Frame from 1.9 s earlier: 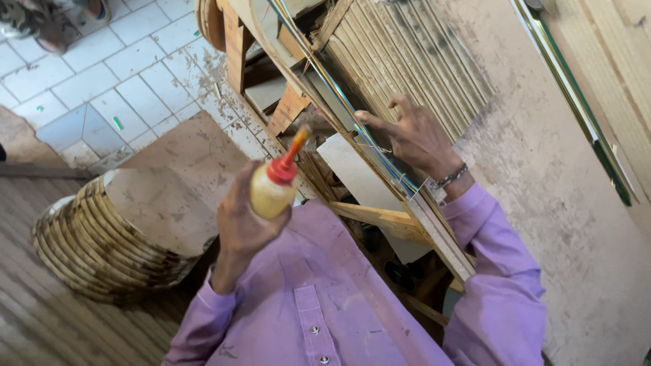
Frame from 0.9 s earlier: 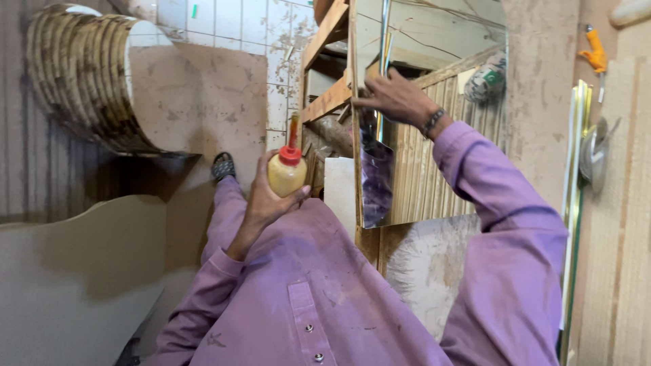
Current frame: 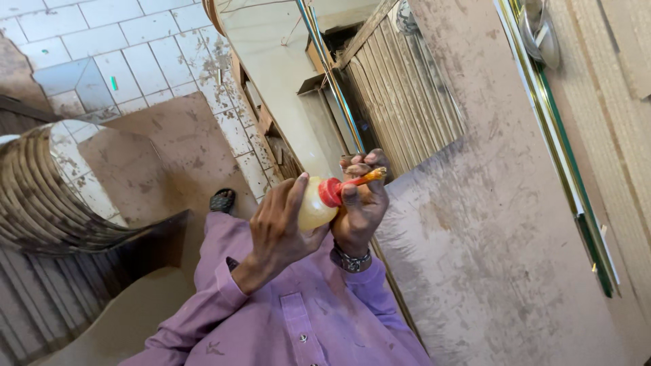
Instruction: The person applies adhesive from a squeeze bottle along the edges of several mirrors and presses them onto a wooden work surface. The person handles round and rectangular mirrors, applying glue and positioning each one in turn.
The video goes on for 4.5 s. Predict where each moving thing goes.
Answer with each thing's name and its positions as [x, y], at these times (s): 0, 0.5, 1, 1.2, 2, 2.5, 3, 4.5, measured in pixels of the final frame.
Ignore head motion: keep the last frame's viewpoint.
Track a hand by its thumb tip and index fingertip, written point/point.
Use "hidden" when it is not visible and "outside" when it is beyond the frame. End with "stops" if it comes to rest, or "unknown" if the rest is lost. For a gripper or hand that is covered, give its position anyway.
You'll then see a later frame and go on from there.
yellow glue squeeze bottle with red nozzle: [317, 201] [254, 174] [236, 164] [244, 176] [355, 257] [389, 289] [341, 295] [326, 281]
left hand: [325, 218]/[304, 172] [270, 208]/[260, 148] [244, 198]/[246, 137] [247, 202]/[252, 144] [347, 275]/[364, 227] [377, 300]/[396, 260] [349, 290]/[365, 280] [338, 260]/[343, 279]
right hand: [348, 189]/[350, 172] [291, 158]/[316, 143] [276, 170]/[304, 144] [303, 173]/[309, 164] [407, 280]/[414, 266] [429, 289]/[420, 268] [419, 298]/[415, 294] [426, 274]/[418, 277]

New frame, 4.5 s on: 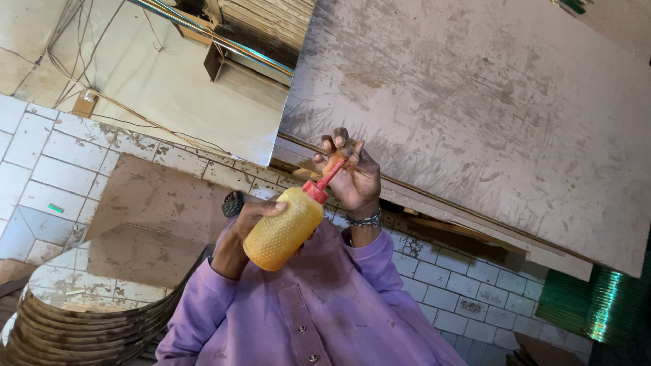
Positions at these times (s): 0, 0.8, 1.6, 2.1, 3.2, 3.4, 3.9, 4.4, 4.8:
yellow glue squeeze bottle with red nozzle: [287, 226] [318, 227] [310, 227] [342, 118] [288, 96] stops
left hand: [283, 202]/[310, 210] [321, 217]/[332, 194] [313, 211]/[331, 193] [338, 143]/[348, 94] [190, 144]/[220, 118] [190, 145]/[219, 118] [191, 146]/[219, 118] [188, 150]/[220, 119] [190, 154]/[220, 119]
right hand: [358, 151]/[355, 159] [395, 160]/[380, 143] [366, 148]/[365, 150] [384, 193]/[383, 185] [237, 176]/[276, 172] [226, 167]/[268, 169] [237, 193]/[269, 173] [227, 189]/[259, 167] [230, 182]/[258, 167]

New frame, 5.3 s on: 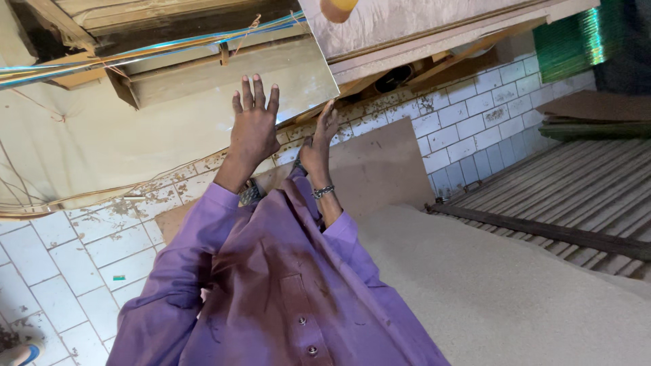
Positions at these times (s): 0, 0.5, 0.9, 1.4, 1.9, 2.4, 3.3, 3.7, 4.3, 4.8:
yellow glue squeeze bottle with red nozzle: [340, 6] [340, 6] [340, 6] [340, 6] [340, 6] outside outside outside outside outside
large arched mirror: [140, 76] [140, 76] [140, 76] [140, 76] [140, 76] [140, 76] [127, 80] [124, 85] [113, 79] [178, 51]
left hand: [272, 140]/[274, 87] [271, 140]/[274, 87] [270, 135]/[275, 88] [270, 135]/[275, 88] [273, 133]/[276, 87] [276, 135]/[275, 87] [246, 131]/[258, 120] [157, 171]/[156, 165] [124, 177]/[135, 179] [174, 185]/[183, 168]
right hand: [313, 139]/[335, 101] [324, 135]/[341, 97] [323, 140]/[340, 98] [326, 138]/[342, 98] [315, 128]/[342, 98] [296, 134]/[329, 104] outside outside [362, 15]/outside [370, 79]/[381, 68]

